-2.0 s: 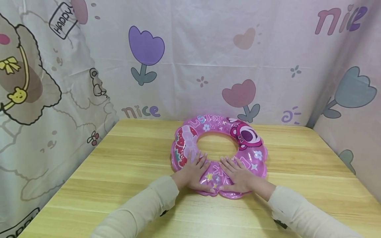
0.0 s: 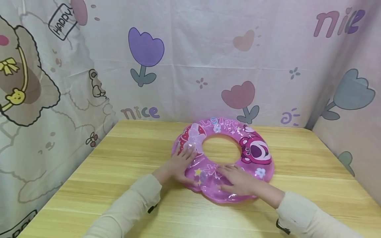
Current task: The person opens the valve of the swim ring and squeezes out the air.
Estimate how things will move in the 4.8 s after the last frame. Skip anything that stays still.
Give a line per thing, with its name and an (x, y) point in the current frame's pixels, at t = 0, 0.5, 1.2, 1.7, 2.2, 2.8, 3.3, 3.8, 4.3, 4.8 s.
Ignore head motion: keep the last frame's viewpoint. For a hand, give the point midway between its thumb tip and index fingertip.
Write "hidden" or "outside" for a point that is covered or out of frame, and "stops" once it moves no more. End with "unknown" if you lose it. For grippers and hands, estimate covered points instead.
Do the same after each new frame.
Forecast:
pink inflatable swim ring: (223, 157) (220, 156) (222, 164) (219, 165) stops
left hand: (193, 169) (184, 165) (167, 153) (164, 142) (194, 161) (218, 186) (220, 192) unknown
right hand: (213, 180) (206, 187) (188, 198) (204, 185) (222, 180) (222, 184) (222, 189) stops

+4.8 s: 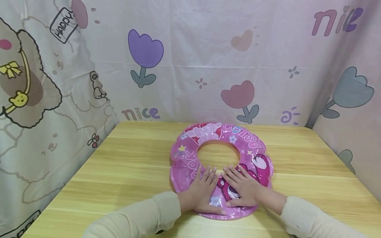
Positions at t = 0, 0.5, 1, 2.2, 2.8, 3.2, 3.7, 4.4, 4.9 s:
pink inflatable swim ring: (220, 167) (220, 167) (218, 167) (214, 165) stops
left hand: (219, 195) (216, 193) (204, 192) (197, 189) (198, 189) unknown

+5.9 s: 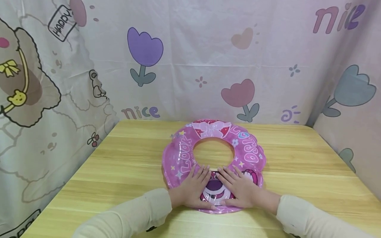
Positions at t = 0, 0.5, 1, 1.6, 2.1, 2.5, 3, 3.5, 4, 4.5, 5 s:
right hand: (216, 190) (215, 188) (216, 187) (216, 188) (216, 185) (218, 184) stops

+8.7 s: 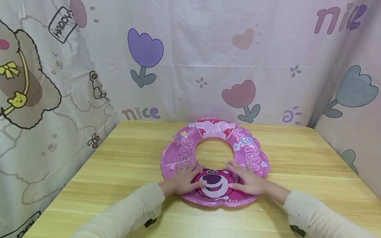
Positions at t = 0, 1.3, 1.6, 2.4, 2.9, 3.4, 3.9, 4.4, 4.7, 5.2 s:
left hand: (202, 175) (182, 155) (183, 156) (184, 157) (180, 152) (198, 166) (210, 183) (211, 187) (210, 187) (204, 184)
right hand: (224, 176) (235, 156) (234, 156) (233, 157) (237, 152) (220, 163) (214, 181) (213, 184) (213, 183) (220, 182)

